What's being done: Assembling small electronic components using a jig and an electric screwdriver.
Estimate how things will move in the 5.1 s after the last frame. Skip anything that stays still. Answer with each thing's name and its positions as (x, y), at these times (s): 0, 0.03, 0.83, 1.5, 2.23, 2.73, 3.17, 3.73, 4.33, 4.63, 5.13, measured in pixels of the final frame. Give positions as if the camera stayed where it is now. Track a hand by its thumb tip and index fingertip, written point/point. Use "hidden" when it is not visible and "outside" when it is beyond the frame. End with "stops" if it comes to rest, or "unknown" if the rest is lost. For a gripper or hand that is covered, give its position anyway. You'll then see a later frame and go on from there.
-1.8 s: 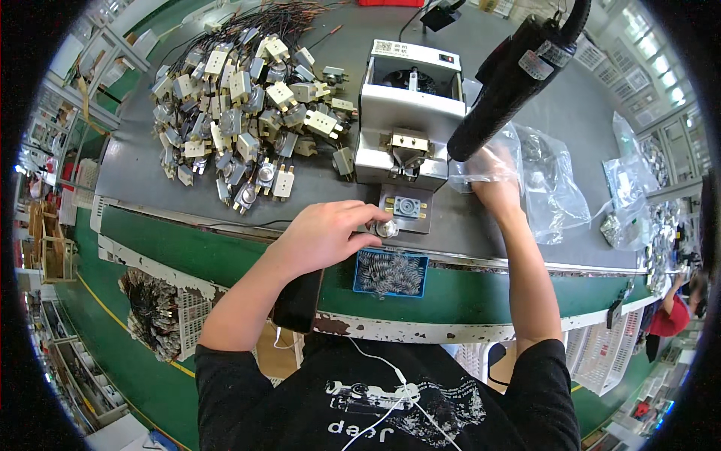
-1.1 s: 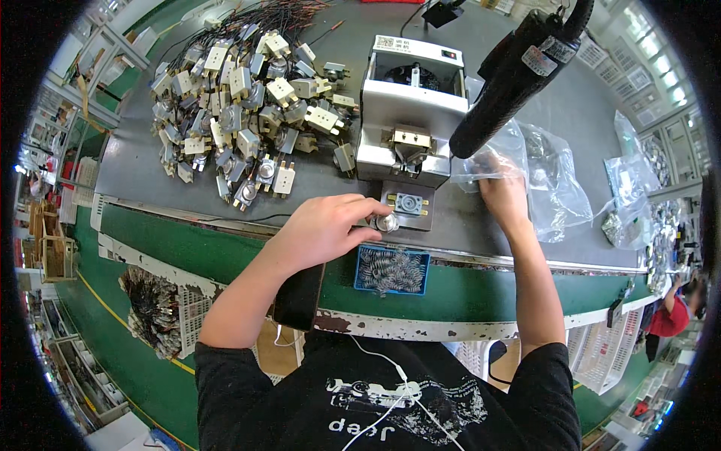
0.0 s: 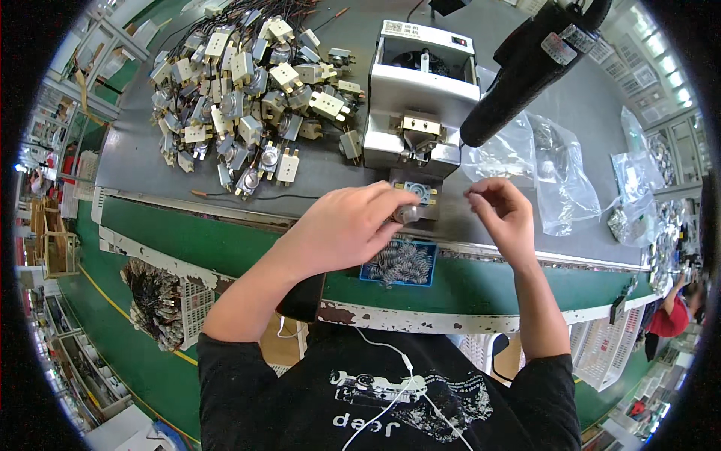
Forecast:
round metal thermostat cap with capillary wire: (408, 213) (409, 213) (422, 247) (418, 234) (423, 245) (408, 227) (406, 226) (398, 218) (395, 224) (403, 228) (398, 219)
left hand: (401, 233)/(413, 203) (405, 231)/(416, 201) (404, 243)/(426, 234) (399, 238)/(418, 220) (402, 249)/(418, 221) (399, 243)/(408, 212) (400, 243)/(410, 215) (392, 235)/(404, 204) (393, 240)/(405, 208) (396, 243)/(411, 212) (392, 234)/(405, 204)
right hand: (476, 196)/(477, 189) (469, 200)/(470, 192) (438, 211)/(436, 244) (441, 216)/(430, 223) (438, 231)/(436, 217) (445, 196)/(442, 187) (494, 174)/(495, 167) (469, 214)/(466, 204) (543, 213)/(536, 214) (569, 215)/(568, 207) (557, 214)/(561, 207)

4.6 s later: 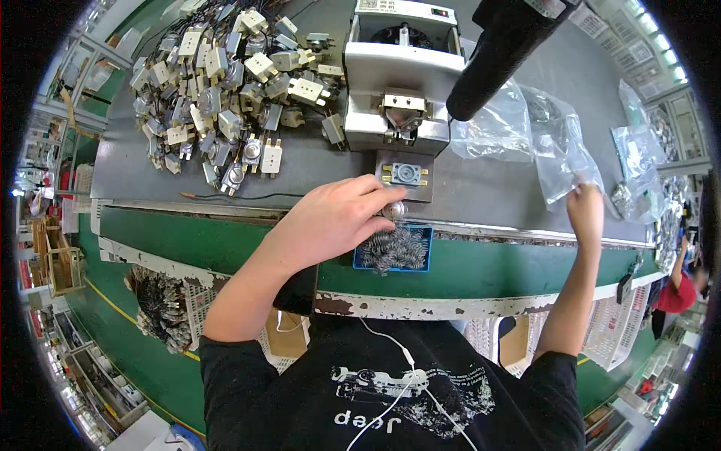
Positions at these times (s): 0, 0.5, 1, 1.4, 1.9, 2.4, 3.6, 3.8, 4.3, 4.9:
left hand: (389, 228)/(403, 193) (383, 218)/(396, 186) (386, 221)/(394, 191) (384, 218)/(391, 186) (385, 222)/(393, 191) (383, 223)/(397, 191) (382, 221)/(387, 194) stops
right hand: (570, 190)/(570, 182) (559, 190)/(562, 182) (503, 180)/(507, 168) (503, 172)/(501, 161) (499, 181)/(494, 174) (496, 197)/(495, 189) (476, 187)/(472, 176) (445, 238)/(441, 225) (575, 206)/(568, 203) (550, 166)/(551, 149)

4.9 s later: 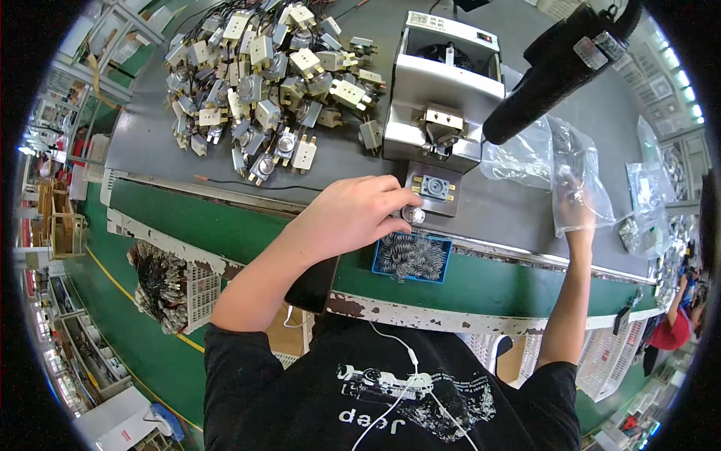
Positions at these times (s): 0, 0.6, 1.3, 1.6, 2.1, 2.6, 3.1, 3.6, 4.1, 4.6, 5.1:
round metal thermostat cap with capillary wire: (412, 214) (408, 214) (409, 216) (412, 214) (413, 213) (415, 217) (428, 237) (422, 233) (421, 223) (417, 231) (415, 236)
small metal coil spring: hidden hidden hidden hidden hidden hidden (458, 237) (453, 238) (451, 226) (457, 253) hidden
left hand: (406, 230)/(413, 204) (401, 229)/(409, 203) (401, 233)/(409, 205) (402, 231)/(411, 204) (406, 228)/(415, 202) (414, 232)/(421, 204) (439, 247)/(446, 229) (432, 244)/(439, 230) (426, 232)/(431, 216) (422, 235)/(430, 225) (420, 243)/(427, 231)
right hand: (565, 193)/(567, 177) (542, 249)/(533, 237) (585, 237)/(581, 228) (560, 183)/(562, 172) (566, 203)/(572, 191) (574, 235)/(579, 221) (455, 250)/(462, 232) (458, 245)/(458, 240) (451, 227)/(448, 208) (463, 223)/(453, 244) (589, 220)/(586, 208)

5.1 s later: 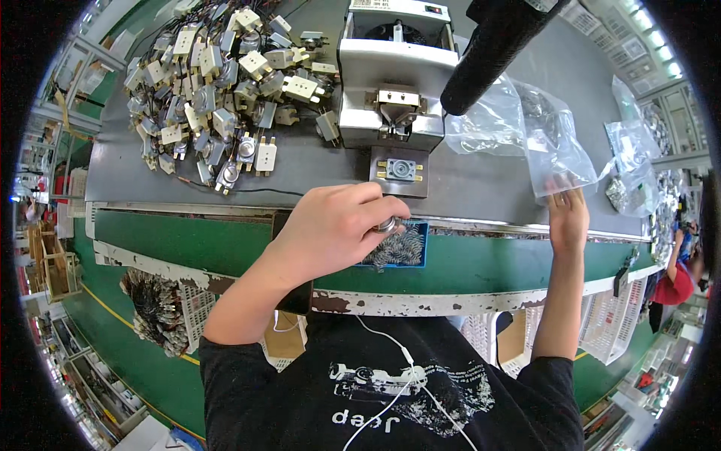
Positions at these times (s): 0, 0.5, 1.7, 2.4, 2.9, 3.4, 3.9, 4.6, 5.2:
round metal thermostat cap with capillary wire: (385, 224) (397, 232) (396, 202) (405, 194) (393, 166) (405, 170) stops
black electric screwdriver: (498, 41) (498, 41) (498, 41) (498, 41) (498, 41) (514, 81) (486, 82) (468, 105) (464, 89)
left hand: (392, 231)/(397, 218) (395, 235)/(407, 219) (391, 224)/(390, 192) (390, 215)/(399, 184) (380, 186)/(390, 154) (396, 181)/(400, 159) (397, 181)/(399, 161) (399, 180)/(389, 170) (399, 177)/(393, 173)
right hand: (571, 184)/(566, 172) (467, 224)/(457, 208) (424, 173)/(409, 153) (409, 200)/(405, 159) (517, 124)/(548, 85) (522, 53)/(522, 2) (684, 130)/outside (433, 76)/(513, 4) (432, 77)/outside

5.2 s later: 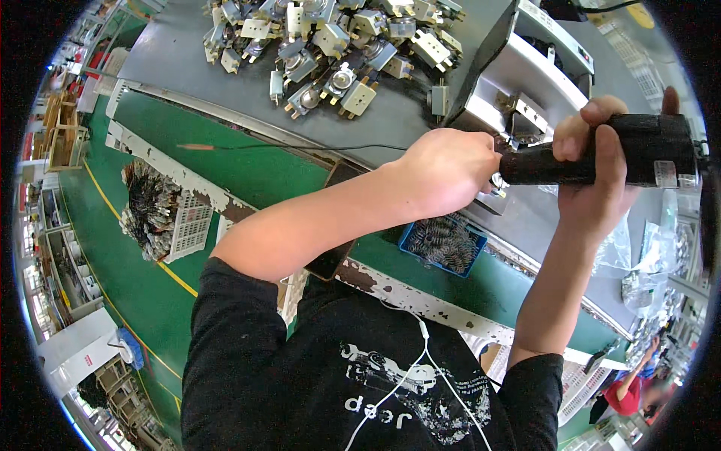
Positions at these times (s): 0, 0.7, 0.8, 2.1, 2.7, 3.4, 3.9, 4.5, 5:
black electric screwdriver: (608, 154) (605, 145) (605, 146) (642, 148) (633, 140) (627, 108) (632, 133) (624, 176) (615, 174)
left hand: (483, 183)/(477, 176) (478, 186)/(476, 167) (478, 185)/(477, 167) (479, 188)/(492, 172) stops
right hand: (599, 132)/(654, 86) (566, 109)/(641, 79) (565, 109)/(640, 79) unknown

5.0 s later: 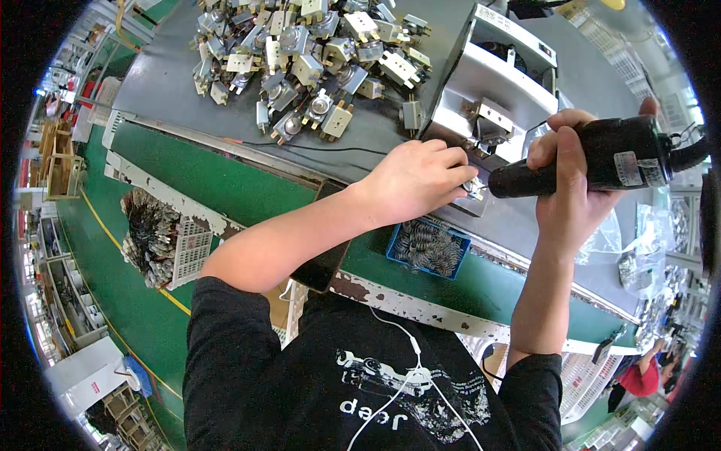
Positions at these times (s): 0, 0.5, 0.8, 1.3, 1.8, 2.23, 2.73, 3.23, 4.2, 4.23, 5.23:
round metal thermostat cap with capillary wire: (471, 186) (471, 184) (471, 186) (467, 193) (332, 119) hidden hidden hidden hidden hidden hidden
thermostat base with brass terminals: (477, 192) (477, 192) (477, 192) (475, 197) (341, 131) hidden hidden hidden hidden hidden hidden
black electric screwdriver: (586, 160) (582, 160) (573, 156) (594, 158) (599, 139) (594, 117) stops
grey thermostat with capillary wire: hidden hidden hidden hidden hidden hidden hidden hidden (359, 200) (350, 207) (429, 213)
left hand: (459, 194)/(469, 176) (461, 194)/(471, 174) (458, 196)/(471, 177) (453, 200)/(465, 188) (308, 157)/(312, 138) (215, 268)/(208, 261) (323, 90)/(314, 55) (314, 103)/(318, 91) (362, 155)/(365, 143) (363, 157)/(366, 145) (416, 256)/(455, 223)
right hand: (562, 128)/(638, 100) (550, 130)/(631, 101) (536, 127)/(621, 90) (582, 124)/(626, 89) (621, 147)/(656, 125) (623, 160)/(660, 142) (583, 207)/(636, 201) (423, 192)/(405, 171) (401, 224)/(406, 176) (395, 225)/(403, 170) (425, 244)/(422, 178)

